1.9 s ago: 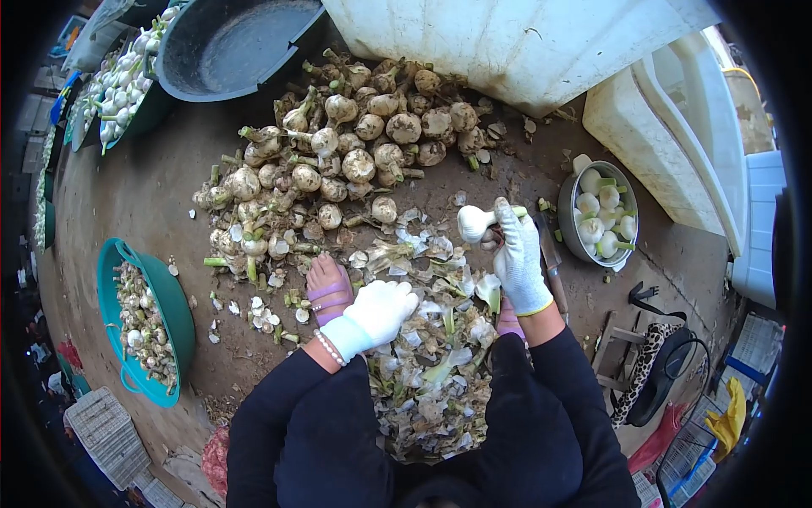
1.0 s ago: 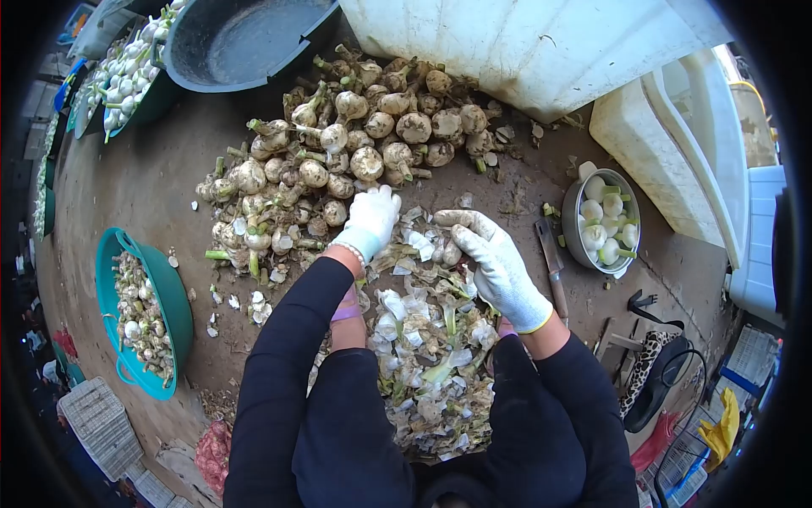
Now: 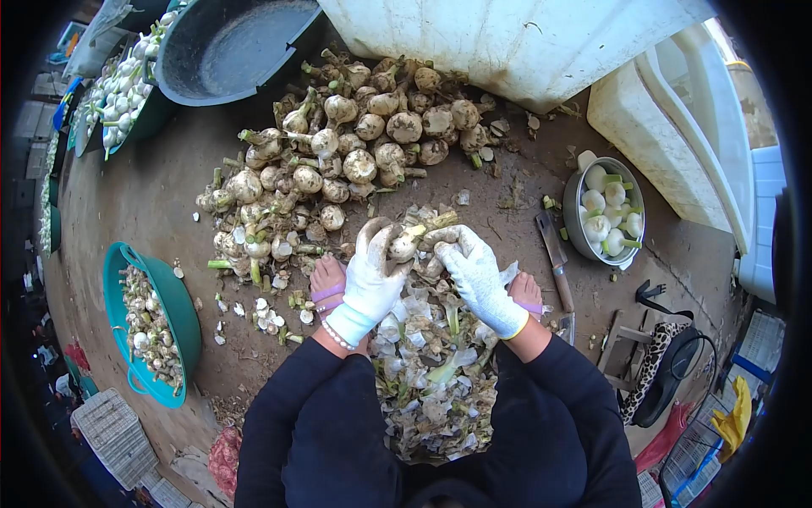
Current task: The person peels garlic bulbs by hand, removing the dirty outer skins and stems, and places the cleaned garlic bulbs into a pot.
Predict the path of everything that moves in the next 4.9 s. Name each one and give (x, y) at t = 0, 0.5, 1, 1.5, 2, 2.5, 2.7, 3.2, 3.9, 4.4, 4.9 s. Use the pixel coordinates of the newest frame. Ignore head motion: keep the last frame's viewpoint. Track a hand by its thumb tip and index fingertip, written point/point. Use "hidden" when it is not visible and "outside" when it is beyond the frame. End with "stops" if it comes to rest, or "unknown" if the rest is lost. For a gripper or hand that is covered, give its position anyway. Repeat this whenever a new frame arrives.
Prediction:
garlic bulb with green stem: (403, 245) (404, 243) (410, 246) (414, 261) (439, 235) (464, 223) outside hidden hidden hidden hidden
garlic bulb with green stem: (325, 142) (325, 142) (325, 142) (325, 142) (325, 142) (325, 142) (325, 142) (351, 177) (391, 229) (386, 239) (383, 238)
small red-handled knife: hidden hidden hidden hidden hidden hidden (615, 12) (429, 248) hidden hidden hidden
left hand: (405, 263)/(393, 225) (407, 263)/(390, 227) (401, 251)/(398, 229) (398, 256)/(399, 233) (425, 306)/(431, 284) (417, 302)/(417, 275) (400, 270)/(390, 247) (316, 150)/(327, 130) (398, 254)/(373, 210) (399, 257)/(366, 219) (395, 258)/(363, 220)
right hand: (439, 245)/(432, 238) (443, 239)/(438, 234) (442, 241)/(435, 237) (443, 239)/(437, 225) (470, 222)/(466, 212) (500, 198)/(489, 204) (650, 27)/outside (428, 202)/(411, 192) (432, 236)/(422, 224) (431, 243)/(421, 234) (420, 236)/(413, 229)

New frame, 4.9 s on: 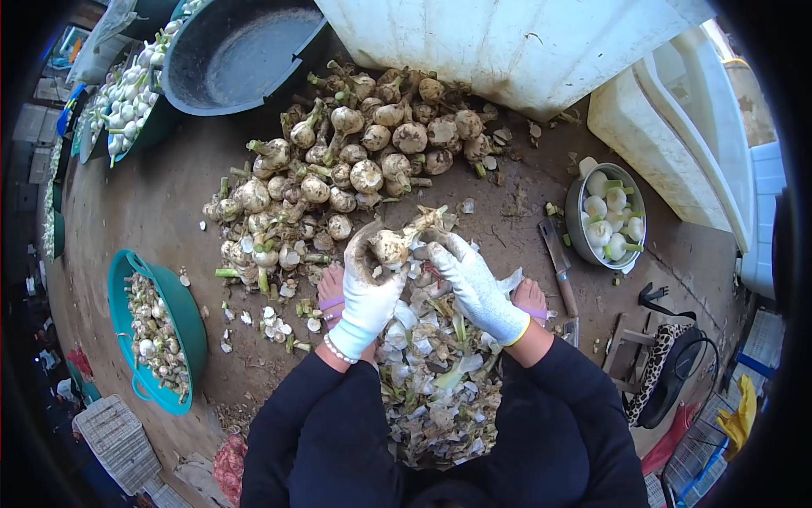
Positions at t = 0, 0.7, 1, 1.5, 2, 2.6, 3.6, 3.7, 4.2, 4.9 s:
garlic bulb with green stem: (391, 246) (411, 257) (401, 254) (430, 265) (429, 272) (427, 260) (424, 259) (432, 254) hidden hidden
round garlic bulb with green stem: (315, 189) (315, 189) (315, 189) (315, 189) (315, 189) (315, 189) (315, 189) (315, 189) (315, 189) (367, 228)
left hand: (404, 266)/(372, 230) (379, 245)/(408, 241) (381, 252)/(405, 237) (388, 253)/(382, 222) (398, 270)/(396, 251) (414, 280)/(417, 257) (401, 268)/(390, 240) (405, 284)/(406, 261) (364, 258)/(353, 237) (371, 227)/(354, 205)
right hand: (428, 244)/(420, 237) (442, 246)/(432, 242) (442, 245)/(433, 233) (454, 258)/(447, 241) (455, 242)/(450, 234) (448, 260)/(443, 244) (452, 230)/(456, 233) (460, 219)/(460, 224) unknown

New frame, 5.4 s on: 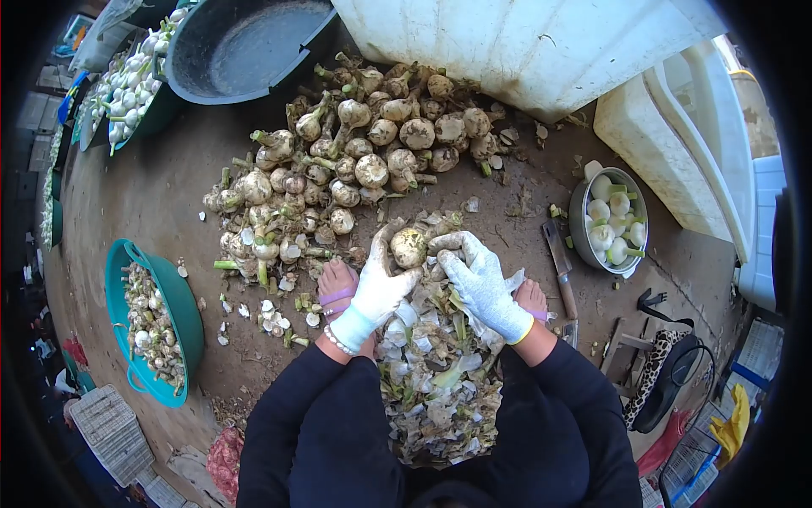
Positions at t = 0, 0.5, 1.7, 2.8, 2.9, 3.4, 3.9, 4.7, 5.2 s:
round garlic bulb with green stem: (409, 248) (402, 250) (412, 280) (458, 235) (479, 221) hidden hidden hidden hidden
muddy garlic bulb: hidden hidden hidden hidden hidden hidden hidden (414, 240) (401, 255)
left hand: (422, 269)/(399, 223) (415, 268)/(391, 226) (398, 257)/(389, 236) (418, 303)/(424, 291) (414, 320)/(419, 309) (387, 272)/(376, 250) (347, 179)/(347, 158) (411, 265)/(399, 218) (411, 279)/(394, 238)
right hand: (443, 256)/(436, 247) (449, 248)/(444, 242) (439, 263)/(438, 252) (486, 225)/(487, 223) (511, 208)/(505, 213) (632, 5)/outside (444, 220)/(429, 212) (454, 245)/(436, 235) (439, 258)/(430, 248)

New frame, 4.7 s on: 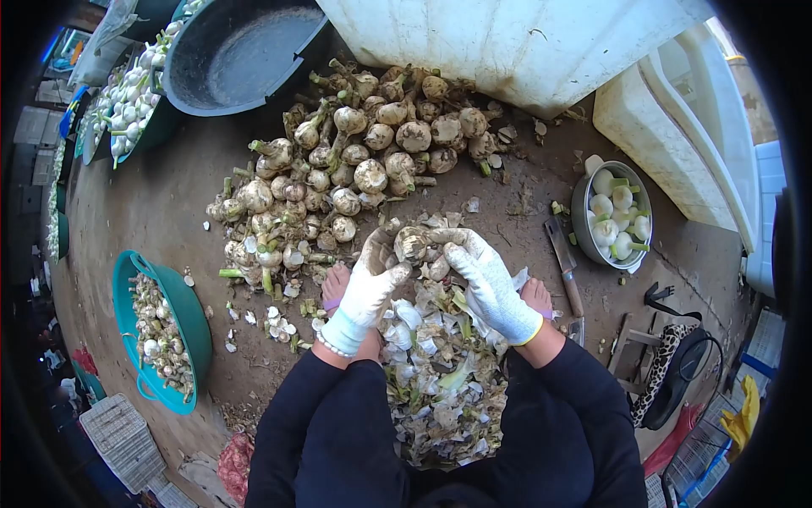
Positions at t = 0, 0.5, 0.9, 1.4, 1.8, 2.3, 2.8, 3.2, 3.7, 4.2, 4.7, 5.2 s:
muddy garlic bulb: (411, 244) (400, 259) (396, 259) (408, 255) (405, 258) (405, 258) (402, 256) (402, 256) (407, 258) (409, 260) (412, 251) (413, 263)
left hand: (409, 269)/(396, 222) (410, 282)/(393, 242) (409, 278)/(383, 239) (415, 271)/(395, 238) (373, 250)/(408, 245) (411, 278)/(386, 236) (412, 273)/(386, 236) (411, 274)/(385, 238) (418, 280)/(394, 241) (421, 282)/(406, 249) (419, 276)/(392, 235) (382, 254)/(398, 248)
right hand: (451, 247)/(433, 238) (437, 261)/(427, 251) (438, 260)/(428, 254) (431, 252)/(431, 249) (444, 252)/(442, 245) (438, 258)/(431, 253) (440, 255)/(431, 244) (438, 256)/(428, 243) (436, 254)/(427, 244) (432, 258)/(430, 255) (433, 251)/(429, 247) (436, 254)/(435, 245)

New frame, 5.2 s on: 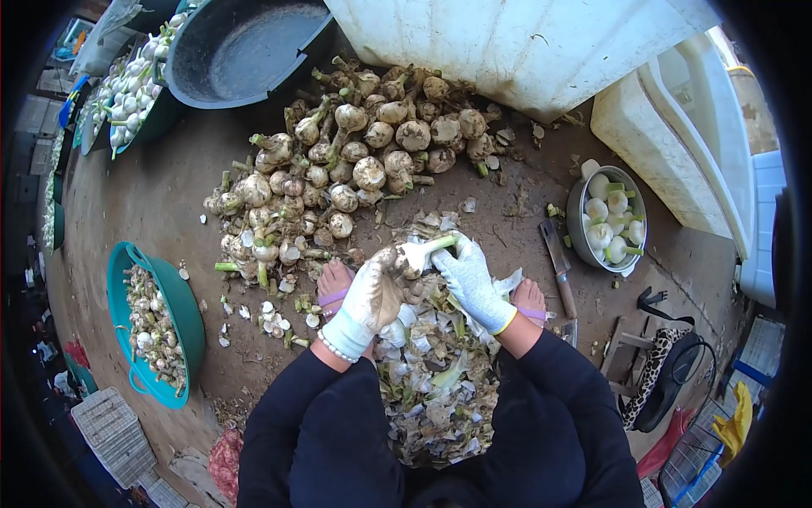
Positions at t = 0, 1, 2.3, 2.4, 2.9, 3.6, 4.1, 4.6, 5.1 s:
muddy garlic bulb: (410, 259) (444, 234) (425, 122) (410, 159) (407, 258) (411, 269) (450, 221) hidden hidden
small garlic bulb with stem: (340, 225) (340, 225) (340, 225) (340, 225) (340, 225) (340, 225) (340, 225) (337, 221) (365, 229)
small red-handled knife: hidden hidden (474, 159) hidden hidden hidden (473, 245) (543, 10) hidden
left hand: (379, 249)/(396, 245) (432, 318)/(436, 299) (403, 282)/(395, 268) (392, 266)/(384, 253) (392, 279)/(393, 260) (399, 286)/(400, 270) (401, 317)/(405, 308) (343, 241)/(345, 222) (360, 230)/(353, 207)
right hand: (432, 251)/(431, 243) (468, 229)/(464, 220) (466, 92)/(453, 129) (438, 124)/(442, 152) (422, 264)/(428, 243) (430, 289)/(415, 268) (482, 202)/(465, 215) (587, 15)/outside (423, 259)/(407, 251)

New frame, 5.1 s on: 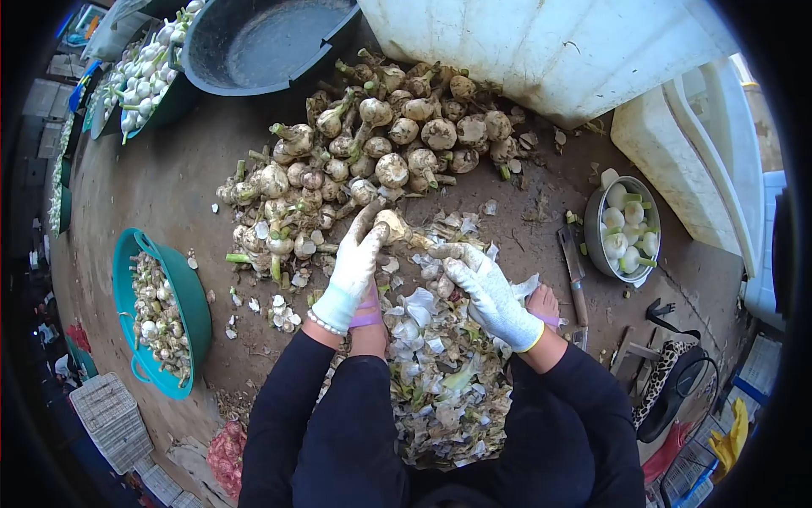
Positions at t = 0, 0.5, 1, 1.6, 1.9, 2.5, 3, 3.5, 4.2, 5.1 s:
small garlic bulb with stem: (390, 227) (428, 250) (432, 254) (429, 262) (432, 274) (435, 260) (451, 257) (448, 264) (466, 253) (427, 257)
left hand: (384, 228)/(376, 204) (432, 267)/(411, 229) (435, 272)/(412, 234) (405, 251)/(427, 244) (401, 247)/(443, 260) (406, 257)/(409, 243) (414, 274)/(413, 259) (432, 283)/(435, 269) (442, 294)/(434, 269) (433, 279)/(411, 241)
right hand: (450, 261)/(433, 252) (462, 258)/(452, 249) (455, 250)/(448, 246) (449, 252)/(447, 244) (451, 262)/(446, 253) (454, 269)/(451, 247) (474, 263)/(471, 243) (462, 274)/(459, 253) (488, 238)/(487, 242) (462, 265)/(453, 258)

